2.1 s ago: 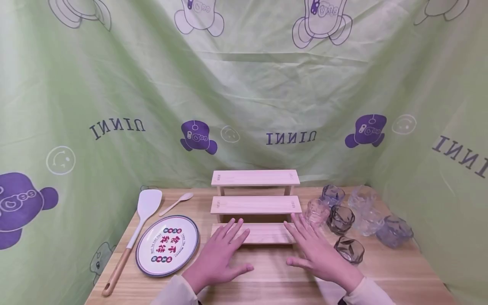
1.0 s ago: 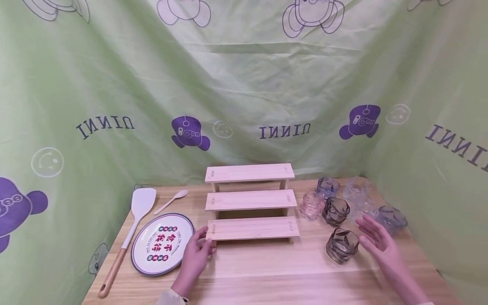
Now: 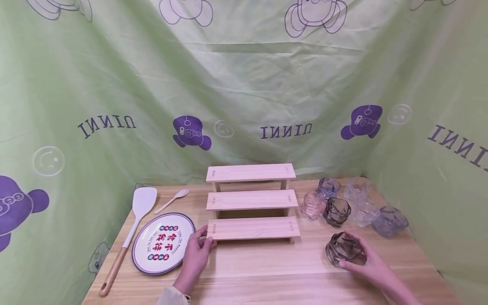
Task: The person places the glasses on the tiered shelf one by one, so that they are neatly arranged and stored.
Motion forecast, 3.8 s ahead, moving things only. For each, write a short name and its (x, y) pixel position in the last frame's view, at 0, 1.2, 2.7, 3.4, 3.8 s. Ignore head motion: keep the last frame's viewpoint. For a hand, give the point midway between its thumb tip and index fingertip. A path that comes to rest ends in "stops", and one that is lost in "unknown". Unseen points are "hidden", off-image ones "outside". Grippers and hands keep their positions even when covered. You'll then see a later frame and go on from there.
smoky gray faceted glass: (345, 250) (309, 218) (221, 163) stops
right hand: (345, 248) (302, 216) (320, 189) (338, 207) (336, 212)

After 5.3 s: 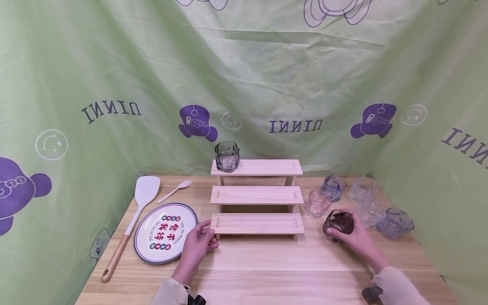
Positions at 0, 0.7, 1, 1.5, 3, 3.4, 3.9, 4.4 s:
smoky gray faceted glass: (339, 225) (338, 225) (336, 226) (317, 205) (259, 157) stops
right hand: (337, 220) (336, 222) (333, 222) (312, 201) (274, 144) (319, 162) (320, 194) (324, 197)

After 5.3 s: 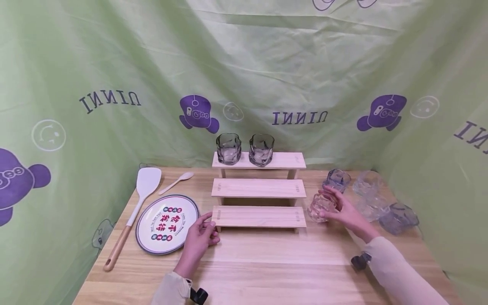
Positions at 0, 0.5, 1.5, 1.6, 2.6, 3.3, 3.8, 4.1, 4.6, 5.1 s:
pink faceted glass: (323, 207) (322, 209) (326, 203) (327, 191) (294, 151) stops
blue faceted glass: (336, 181) (336, 181) (336, 181) (336, 181) hidden (334, 182) (325, 195) (323, 198) (327, 202) (327, 205)
right hand: (324, 200) (323, 202) (323, 197) (324, 187) (292, 143) (335, 171) (327, 186) (321, 193) (329, 197) (328, 201)

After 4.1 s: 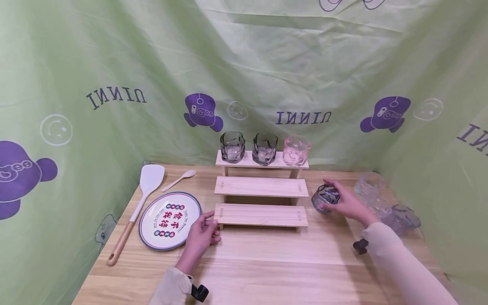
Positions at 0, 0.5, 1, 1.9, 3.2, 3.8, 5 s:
blue faceted glass: (326, 198) (329, 202) (329, 206) (330, 206) (243, 180) (239, 181) (233, 178)
right hand: (324, 193) (331, 197) (330, 201) (328, 202) (238, 177) (242, 184) (361, 193)

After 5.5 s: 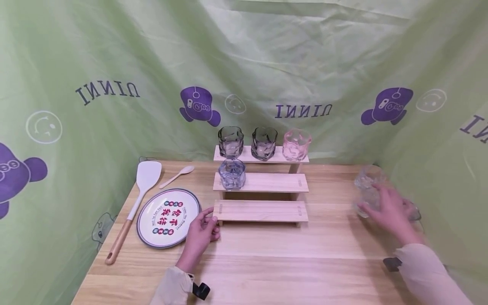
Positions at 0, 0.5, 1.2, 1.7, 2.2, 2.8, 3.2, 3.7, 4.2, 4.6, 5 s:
clear faceted glass: (368, 202) (348, 211) (345, 212) (345, 212) (341, 212) (316, 192) (276, 179) (267, 179) (264, 176) stops
right hand: (367, 194) (350, 207) (344, 206) (345, 205) (338, 204) (311, 184) (271, 172) (267, 175) (268, 177) (316, 180) (398, 191)

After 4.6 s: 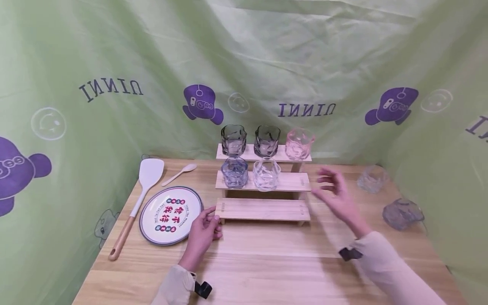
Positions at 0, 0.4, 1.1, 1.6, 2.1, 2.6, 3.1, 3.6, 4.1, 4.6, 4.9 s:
blue faceted glass: (403, 214) (403, 214) (384, 211) (379, 211) (377, 210) (378, 211) (368, 208) (332, 179) (300, 178) (299, 177) (297, 175)
right hand: (318, 180) (401, 191) (390, 200) (383, 201) (380, 205) (381, 207) (365, 203) (329, 174) (297, 174) (305, 177) (304, 175)

